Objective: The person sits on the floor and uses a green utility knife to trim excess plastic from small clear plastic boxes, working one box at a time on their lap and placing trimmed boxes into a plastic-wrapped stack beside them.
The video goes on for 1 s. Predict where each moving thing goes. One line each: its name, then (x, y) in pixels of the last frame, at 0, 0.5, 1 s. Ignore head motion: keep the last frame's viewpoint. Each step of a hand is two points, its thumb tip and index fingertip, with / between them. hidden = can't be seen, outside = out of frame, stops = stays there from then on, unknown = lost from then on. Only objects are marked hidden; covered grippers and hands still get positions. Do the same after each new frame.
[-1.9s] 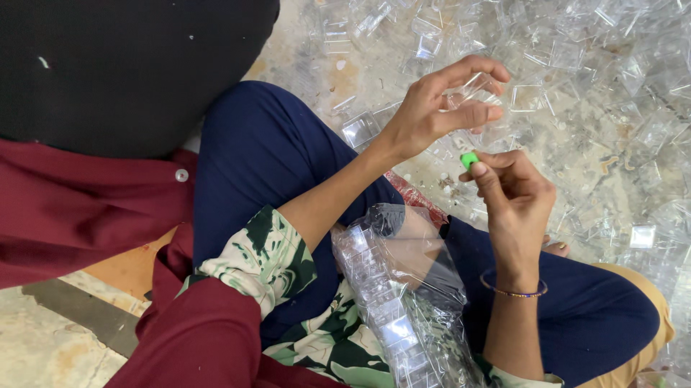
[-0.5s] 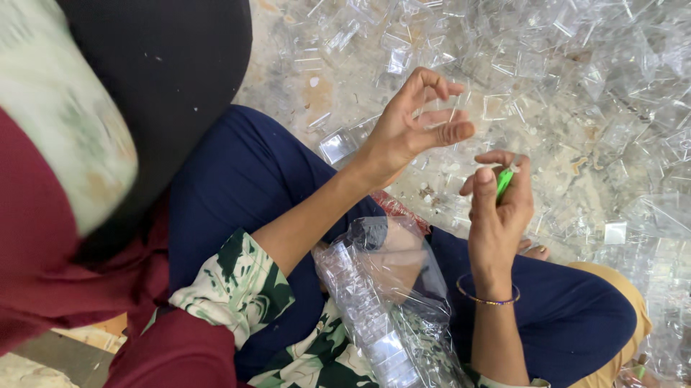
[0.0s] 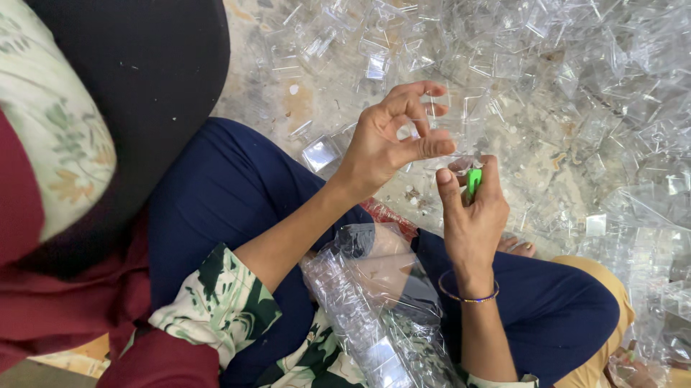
green utility knife: (473, 181) (477, 181) (466, 197)
left hand: (447, 149)/(423, 140) (448, 159)/(423, 148) (450, 162)/(422, 150)
right hand: (441, 169)/(467, 168) (446, 171)/(471, 166) (450, 172)/(448, 203)

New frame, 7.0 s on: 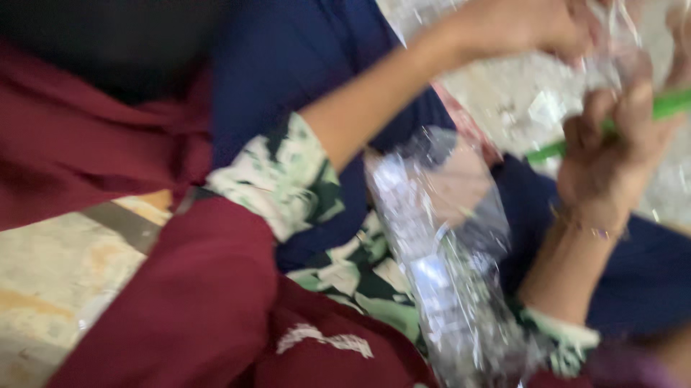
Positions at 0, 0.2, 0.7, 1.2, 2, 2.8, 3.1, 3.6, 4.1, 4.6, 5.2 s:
green utility knife: (621, 124) (602, 121) (613, 121) (606, 107) (563, 93) (551, 94) (554, 94) (532, 102) (538, 96) (549, 90) (552, 86)
small clear plastic box: (610, 45) (607, 41) (590, 101) (572, 66) (562, 16) (561, 24) (565, 24) (560, 45) (553, 44) (558, 43) (551, 44)
left hand: (579, 52)/outside (564, 49)/outside (584, 15)/outside (606, 48)/(662, 9) outside outside outside outside/(632, 15) outside/(623, 15) outside/(645, 3) outside/(650, 4)
right hand: (629, 100)/(678, 51) (614, 85)/(659, 25) (673, 93)/(619, 45) (593, 56)/(606, 56) (567, 91)/(578, 85) (554, 97)/(571, 95) (554, 98)/(573, 94) (524, 107)/(542, 106) (525, 103)/(545, 105) (548, 92)/(561, 101) (554, 86)/(564, 100)

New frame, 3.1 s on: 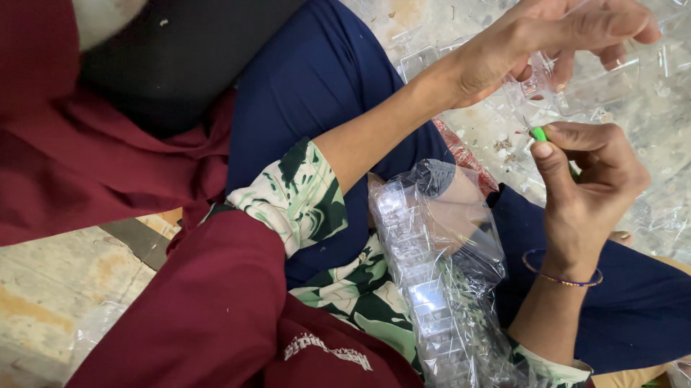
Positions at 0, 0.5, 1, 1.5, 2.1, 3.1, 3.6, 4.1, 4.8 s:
green utility knife: (539, 135) (521, 140) (526, 136) (535, 130) (538, 127) (519, 154) (524, 143) (520, 138) (676, 165)
small clear plastic box: (545, 75) (542, 93) (537, 92) (540, 91) (534, 92) (531, 99) (538, 84) (537, 93) (521, 42)
left hand: (592, 46)/(641, 39) (584, 51)/(603, 71) (579, 51)/(597, 70) (586, 33)/(614, 62) (585, 27)/(619, 62) (586, 63)/(606, 90) (585, 37)/(622, 61) (527, 81)/(616, 69) outside/(588, 6)
right hand: (539, 138)/(556, 135) (513, 145)/(529, 145) (515, 141)/(532, 144) (535, 132)/(547, 141) (540, 128)/(550, 140) (521, 137)/(521, 150) (519, 148)/(531, 147) (515, 144)/(529, 143) (615, 135)/(642, 134)

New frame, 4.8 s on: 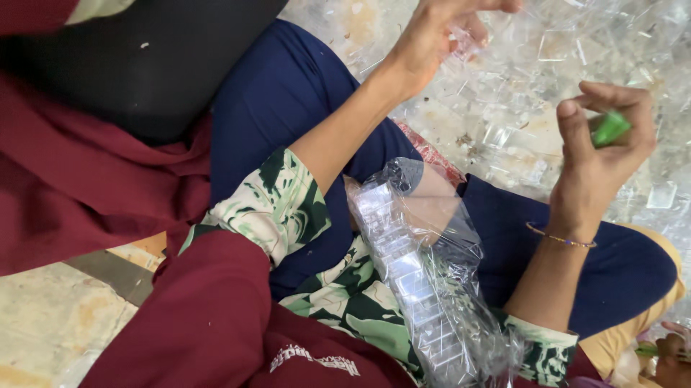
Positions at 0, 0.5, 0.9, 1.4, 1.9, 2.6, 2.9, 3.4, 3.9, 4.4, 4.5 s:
green utility knife: (608, 128) (527, 126) (589, 162) (613, 184) (580, 175) (579, 156) (563, 153) (532, 169) (510, 180) (534, 160) (530, 161)
small clear plastic box: (464, 43) (467, 25) (450, 32) (454, 67) (483, 100) (465, 130) (448, 143) (444, 143) (442, 135) (450, 142) (446, 142)
small clear plastic box: hidden hidden (553, 117) (581, 111) (522, 117) (505, 128) (494, 147) (493, 151) (481, 148) (489, 154) (486, 153)
left hand: (479, 1)/(514, 8) outside outside (499, 11)/(501, 49) (531, 90)/(528, 77) (519, 123)/(536, 108) (520, 135)/(532, 132) (514, 140)/(528, 137) (506, 123)/(517, 125) (512, 132)/(519, 133) (508, 133)/(516, 133)
right hand: (555, 110)/(576, 106) (493, 138)/(514, 126) (551, 134)/(553, 138) (584, 145)/(598, 152) (545, 149)/(555, 154) (571, 142)/(576, 135) (566, 147)/(567, 140) (534, 159)/(539, 161) (515, 173)/(520, 168) (539, 149)/(541, 151) (534, 149)/(538, 152)

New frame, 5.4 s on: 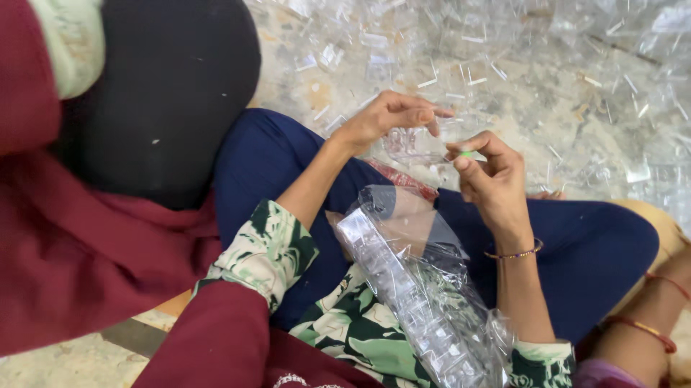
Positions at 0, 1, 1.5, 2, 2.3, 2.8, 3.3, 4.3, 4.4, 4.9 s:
green utility knife: (466, 154) hidden hidden hidden (516, 204) (534, 220) (482, 165) (465, 78) (501, 96) (561, 120)
small clear plastic box: (397, 140) (369, 182) outside outside (276, 387) (299, 331) (351, 250) (380, 186) (389, 174) (442, 123)
small clear plastic box: (430, 142) (385, 174) outside outside (285, 370) (317, 309) (365, 234) (389, 174) (395, 158) (454, 114)
small clear plastic box: hidden hidden hidden hidden hidden hidden hidden (433, 78) (460, 75) (547, 54)
left hand: (425, 120)/(437, 127) (374, 156)/(400, 141) outside outside outside/(283, 318) (286, 319)/(326, 257) (329, 208)/(375, 199) (376, 153)/(397, 147) (390, 147)/(403, 128) (472, 150)/(454, 89)

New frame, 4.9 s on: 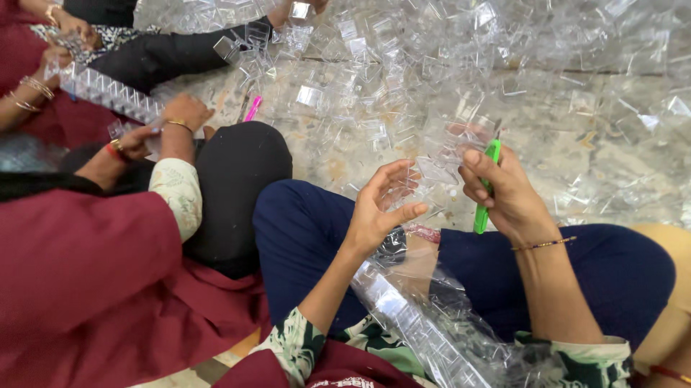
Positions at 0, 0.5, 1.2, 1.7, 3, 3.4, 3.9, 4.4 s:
green utility knife: (488, 178) (475, 185) (451, 189) (459, 192) (476, 180) (466, 183) (472, 178) (474, 181)
small clear plastic box: (399, 192) (391, 194) (394, 186) (395, 194) (391, 222) (407, 220) (394, 225) (411, 221)
small clear plastic box: (408, 183) (402, 186) (405, 174) (408, 183) (400, 196) (413, 201) (408, 202) (418, 201)
small clear plastic box: (459, 131) (445, 131) (418, 149) (430, 164) (409, 164) (418, 180) (423, 176) (424, 177)
left hand: (424, 210)/(409, 163) (411, 208)/(399, 160) (415, 196)/(383, 151) (413, 208)/(393, 154) (372, 182)/(415, 182) (389, 205)/(406, 170) (377, 183)/(429, 189) (399, 215)/(415, 178)
right hand: (467, 153)/(452, 132) (465, 150)/(443, 156) (431, 162)/(431, 151) (417, 184)/(427, 149) (439, 171)/(432, 159) (429, 185)/(419, 151) (438, 174)/(430, 170) (442, 176)/(432, 157)

